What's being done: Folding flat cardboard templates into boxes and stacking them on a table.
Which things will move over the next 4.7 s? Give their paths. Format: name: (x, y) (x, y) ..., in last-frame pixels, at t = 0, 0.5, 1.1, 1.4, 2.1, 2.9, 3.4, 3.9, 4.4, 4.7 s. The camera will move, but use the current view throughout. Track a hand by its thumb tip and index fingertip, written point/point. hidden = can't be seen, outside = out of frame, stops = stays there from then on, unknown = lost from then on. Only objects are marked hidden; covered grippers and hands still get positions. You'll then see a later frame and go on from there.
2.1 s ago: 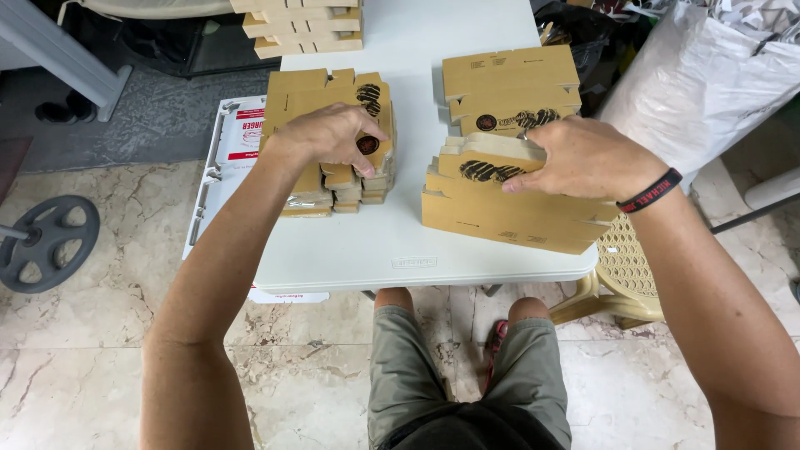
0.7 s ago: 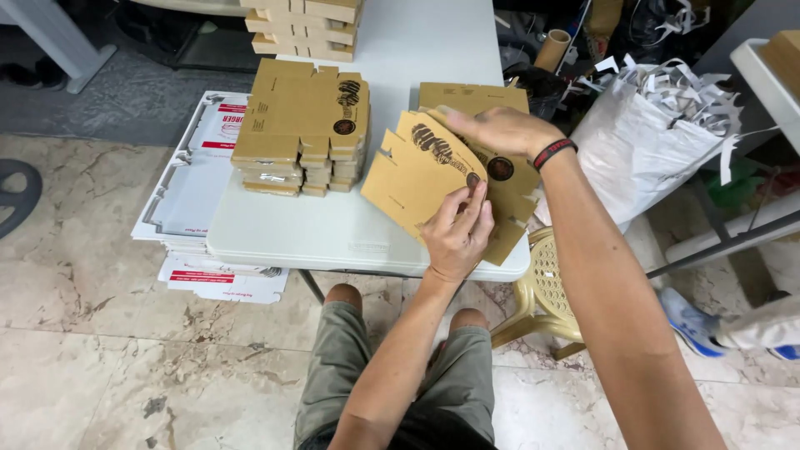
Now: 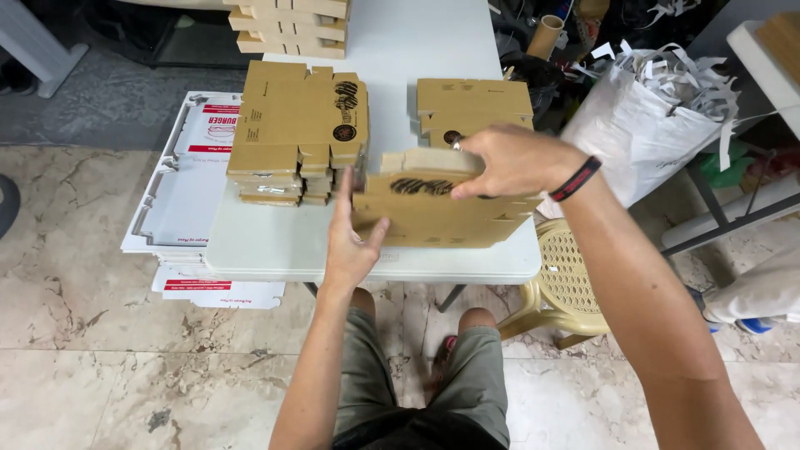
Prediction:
thick bundle of brown cardboard templates: (444, 204) (452, 204) (445, 203) (444, 203) (441, 198) (487, 211) (478, 179) (452, 189) (442, 215) (453, 213)
thin batch of brown cardboard templates: (300, 117) (300, 117) (300, 117) (300, 117) (301, 113) (400, 196) (441, 204) (432, 200) hidden hidden
left hand: (387, 221)/(347, 165) (403, 227)/(368, 173) (401, 226)/(375, 195) (358, 162)/(366, 142) (346, 156)/(355, 142) (448, 230)/(461, 214) (520, 219)/(517, 210) (481, 222)/(488, 207) (397, 230)/(360, 167) (406, 231)/(378, 180)
right hand: (454, 201)/(461, 173) (495, 211)/(527, 158) (436, 194)/(429, 94) (434, 192)/(452, 162) (432, 182)/(452, 146) (460, 154)/(466, 134) (464, 158)/(474, 150) (454, 180)/(469, 157) (442, 215)/(451, 179) (510, 207)/(522, 142)

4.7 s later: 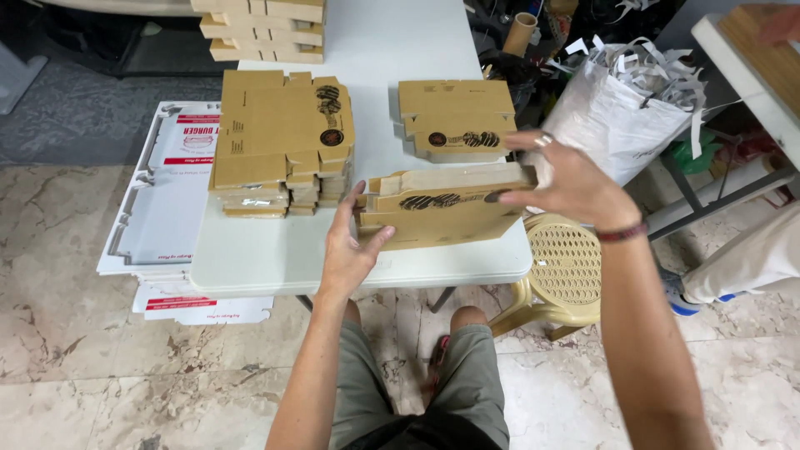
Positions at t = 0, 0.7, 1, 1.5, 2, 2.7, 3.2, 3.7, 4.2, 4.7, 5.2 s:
thick bundle of brown cardboard templates: (440, 210) (433, 204) (450, 210) (412, 358) (393, 406) (351, 441) (370, 431) (368, 431) (368, 442) (364, 440) (360, 443)
left hand: (394, 231)/(362, 180) (394, 228)/(365, 190) (394, 233)/(377, 200) (390, 360)/(391, 350) (360, 385)/(363, 367) (336, 341)/(324, 372) (314, 332)/(304, 383) (304, 357)/(307, 392) (297, 371)/(291, 409) (278, 380)/(283, 419) (261, 393)/(276, 430)
right hand: (496, 201)/(504, 135) (443, 217)/(456, 98) (451, 205)/(472, 189) (455, 349)/(493, 366) (413, 353)/(432, 297) (327, 413)/(362, 382) (334, 401)/(365, 375) (334, 412)/(361, 390) (435, 367)/(399, 355) outside/(400, 437) (411, 436)/(388, 408)

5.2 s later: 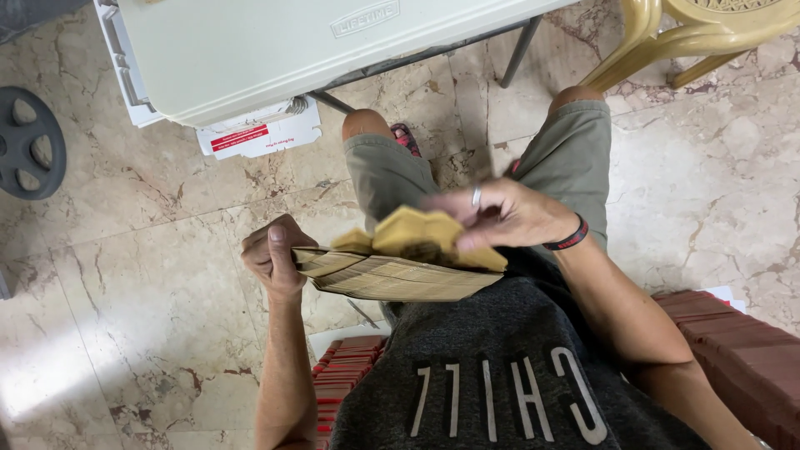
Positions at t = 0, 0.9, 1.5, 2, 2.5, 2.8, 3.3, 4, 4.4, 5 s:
thick bundle of brown cardboard templates: (400, 260) (392, 230) (390, 234) (393, 236) (390, 238) (389, 239) (392, 240) (388, 243) stops
left hand: (277, 225)/(315, 254) (277, 197)/(296, 235) (279, 199)/(298, 236) (278, 201)/(301, 237) (281, 202)/(302, 236) (281, 204)/(303, 237) stops
right hand: (457, 250)/(423, 223) (435, 223)/(417, 201) (431, 205)/(400, 188) (450, 232)/(417, 198) (432, 224)/(401, 199) (433, 249)/(400, 211) (447, 238)/(418, 211) (436, 254)/(404, 219) (439, 250)/(407, 218) (430, 254)/(397, 225)

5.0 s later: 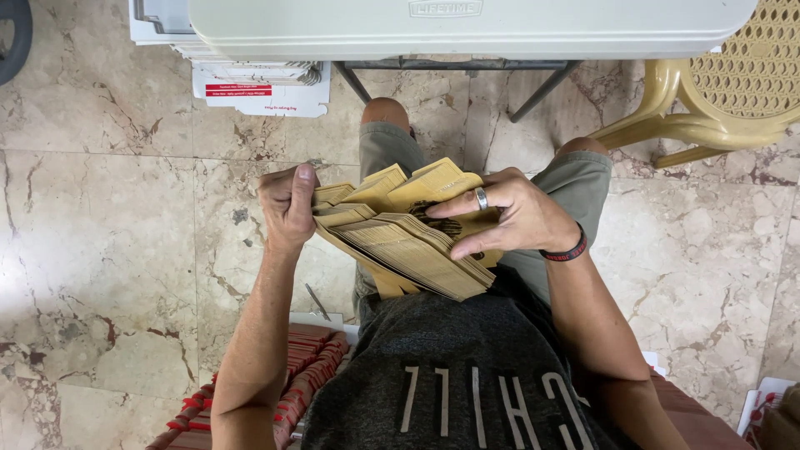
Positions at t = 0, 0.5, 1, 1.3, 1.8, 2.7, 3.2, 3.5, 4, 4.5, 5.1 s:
right hand: (453, 250)/(431, 213) (452, 259)/(432, 215) (454, 216)/(429, 185) (449, 271)/(427, 214) (453, 267)/(433, 218) (456, 217)/(431, 196) (446, 280)/(427, 208) (446, 275)/(428, 209) (444, 262)/(431, 211) (435, 278)/(420, 203) (440, 268)/(421, 208)

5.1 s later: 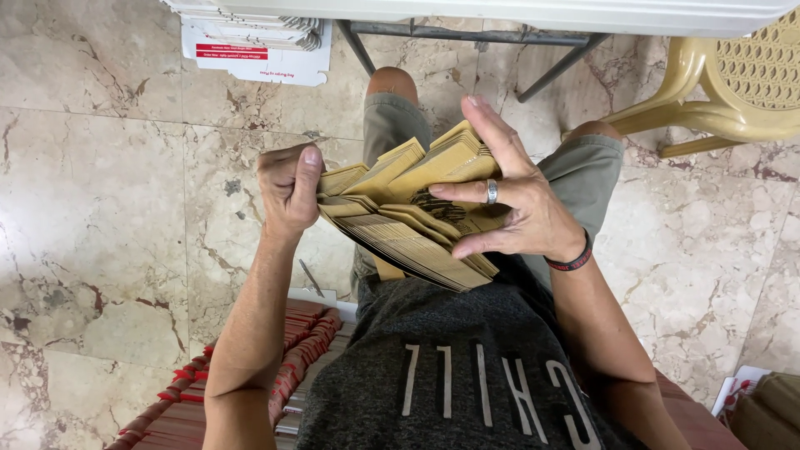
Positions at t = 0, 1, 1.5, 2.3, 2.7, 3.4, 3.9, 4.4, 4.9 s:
thick bundle of brown cardboard templates: (410, 212) (409, 216) (410, 217) (411, 216) (412, 215) (415, 214) (411, 213) (398, 213) (391, 214)
left hand: (313, 150)/(301, 193) (319, 153)/(309, 195) (316, 149)/(303, 191) (328, 150)/(317, 194) (327, 150)/(313, 194) (333, 148)/(321, 191) (332, 146)/(316, 187) (340, 133)/(325, 178) (339, 126)/(328, 175)
right hand: (451, 254)/(435, 189) (451, 261)/(430, 197) (446, 203)/(445, 168) (450, 262)/(432, 199) (452, 262)/(432, 200) (463, 224)/(429, 200) (449, 256)/(432, 195) (456, 183)/(435, 176) (439, 233)/(426, 181)

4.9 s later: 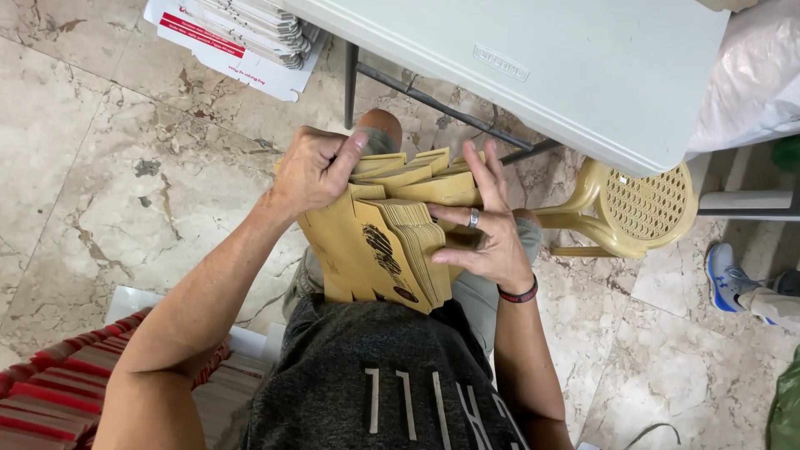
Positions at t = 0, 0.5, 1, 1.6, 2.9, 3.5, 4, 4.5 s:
right hand: (428, 258)/(428, 210) (430, 255)/(426, 212) (427, 257)/(423, 214) (430, 260)/(425, 214) (427, 254)/(423, 214) (421, 275)/(417, 224) (424, 273)/(418, 224) (435, 234)/(416, 225)

